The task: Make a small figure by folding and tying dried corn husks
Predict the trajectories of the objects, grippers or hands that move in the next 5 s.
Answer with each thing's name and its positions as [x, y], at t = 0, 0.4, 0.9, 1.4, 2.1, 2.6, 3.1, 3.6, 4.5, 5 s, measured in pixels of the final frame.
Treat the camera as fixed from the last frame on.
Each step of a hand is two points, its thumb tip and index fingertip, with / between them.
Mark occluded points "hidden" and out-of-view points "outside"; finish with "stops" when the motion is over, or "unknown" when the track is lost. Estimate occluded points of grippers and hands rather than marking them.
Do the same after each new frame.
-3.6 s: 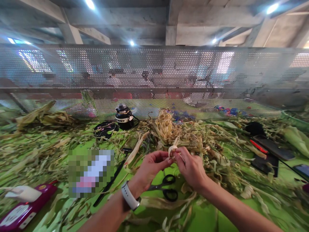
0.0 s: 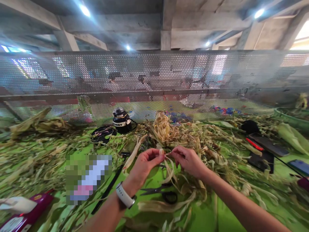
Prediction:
knotted pale corn husk strips: [165, 158] [162, 158] [164, 159] [165, 162] [167, 165] [167, 163] [166, 162] [166, 162] [171, 173] [173, 174]
left hand: [166, 157]/[164, 155] [165, 157]/[162, 154] [167, 160]/[161, 159] [168, 162]/[162, 160] [170, 165]/[165, 164] [167, 165]/[165, 163] [164, 164]/[161, 162] [163, 165]/[160, 162] [172, 176]/[168, 174] [174, 179]/[173, 178]
right hand: [171, 154]/[172, 159] [171, 178]/[163, 173] [169, 158]/[171, 160] [170, 157]/[168, 155] [169, 160]/[168, 158] [172, 156]/[170, 156] [174, 162]/[167, 148] [174, 161]/[167, 148] [170, 163]/[170, 166] [171, 164]/[171, 167]

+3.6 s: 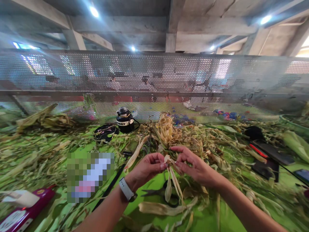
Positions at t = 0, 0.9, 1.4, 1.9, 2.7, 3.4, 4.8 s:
knotted pale corn husk strips: [169, 164] [174, 175] [176, 177] [187, 198] [172, 163] [166, 156] [164, 158]
left hand: [167, 166]/[163, 164] [175, 179]/[171, 176] [177, 182]/[176, 181] [187, 206]/[188, 201] [173, 162]/[173, 164] [169, 158]/[171, 156] [167, 157]/[167, 156]
right hand: [177, 164]/[171, 150] [173, 165]/[173, 168] [174, 166]/[173, 169] [173, 157]/[174, 160] [177, 157]/[173, 157] [173, 160]/[179, 165] [174, 164]/[179, 170]

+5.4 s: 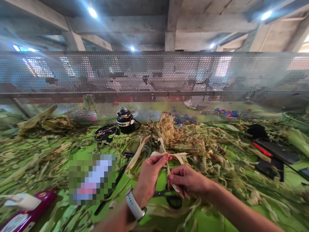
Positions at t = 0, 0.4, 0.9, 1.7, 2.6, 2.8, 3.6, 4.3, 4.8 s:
knotted pale corn husk strips: [168, 158] [165, 156] [169, 157] [168, 158] [170, 159] [166, 155] [170, 160] [175, 163] [174, 166]
left hand: [169, 157]/[169, 155] [167, 154]/[167, 154] [175, 161]/[174, 161] [171, 159]/[171, 155] [175, 160]/[173, 165] [172, 157]/[171, 162] [175, 168]/[176, 169] [182, 172]/[182, 179] [184, 177]/[179, 182]
right hand: [168, 177]/[171, 189] [169, 177]/[175, 181] [175, 162]/[178, 169] [176, 166]/[180, 167] [177, 165]/[182, 175] [179, 163]/[178, 168] [178, 162]/[173, 158] [176, 157]/[175, 161] [171, 167]/[167, 170]

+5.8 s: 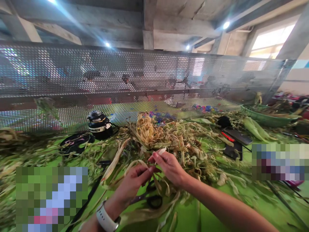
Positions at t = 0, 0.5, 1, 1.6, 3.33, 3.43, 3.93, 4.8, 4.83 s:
knotted pale corn husk strips: [153, 163] [151, 160] [145, 157] [145, 157] [144, 156] [144, 157] [142, 155] stops
left hand: [157, 170]/[153, 180] [151, 163]/[152, 166] [147, 159]/[147, 161] [146, 157]/[144, 158] [141, 153]/[142, 162] [147, 157]/[148, 165] [145, 157]/[143, 154] [145, 155]/[145, 152] [145, 155]/[145, 152]
right hand: [153, 155]/[150, 164] [156, 150]/[155, 161] [150, 161]/[153, 166] [154, 157]/[154, 157] [153, 165]/[157, 174] [151, 170]/[157, 179] [152, 165]/[154, 171] [149, 172]/[149, 176] [149, 173]/[149, 177]

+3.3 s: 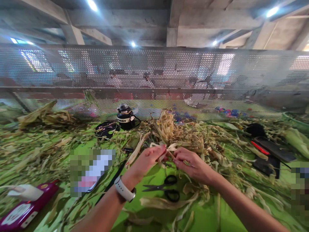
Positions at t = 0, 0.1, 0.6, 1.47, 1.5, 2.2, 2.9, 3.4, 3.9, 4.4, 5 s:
knotted pale corn husk strips: [167, 150] [167, 152] [164, 149] [165, 149] [165, 149] [169, 154] [167, 157] [166, 151] [164, 150] [166, 154] [166, 155]
left hand: [165, 146]/[165, 156] [170, 152]/[170, 159] [167, 151]/[165, 149] [168, 149]/[167, 147] [168, 149]/[166, 147] [171, 156]/[170, 146] [174, 159]/[174, 158] [169, 152]/[168, 150] [169, 152]/[168, 147] [172, 158]/[170, 154] [169, 158]/[169, 154]
right hand: [175, 160]/[178, 170] [173, 164]/[178, 174] [173, 161]/[174, 166] [170, 166]/[169, 170] [169, 167]/[168, 171] [177, 156]/[174, 155] [176, 157]/[177, 162] [163, 173]/[168, 170] [163, 169]/[162, 167] [173, 158]/[173, 161] [170, 165]/[170, 170]

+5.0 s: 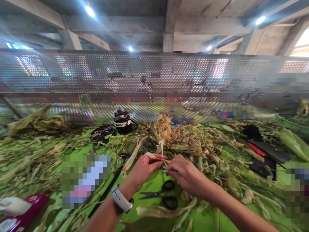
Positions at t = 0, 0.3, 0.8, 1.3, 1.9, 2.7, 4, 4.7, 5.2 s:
knotted pale corn husk strips: [163, 160] [165, 163] [165, 161] [163, 160] [165, 168] [169, 162] [165, 159] [169, 164] [164, 164]
right hand: [167, 170]/[168, 176] [168, 162]/[169, 169] [171, 159]/[171, 161] [175, 168]/[166, 159] [170, 167]/[170, 172] [172, 160]/[171, 164] [168, 167]/[166, 170] [172, 158]/[177, 163] [173, 171]/[168, 169]

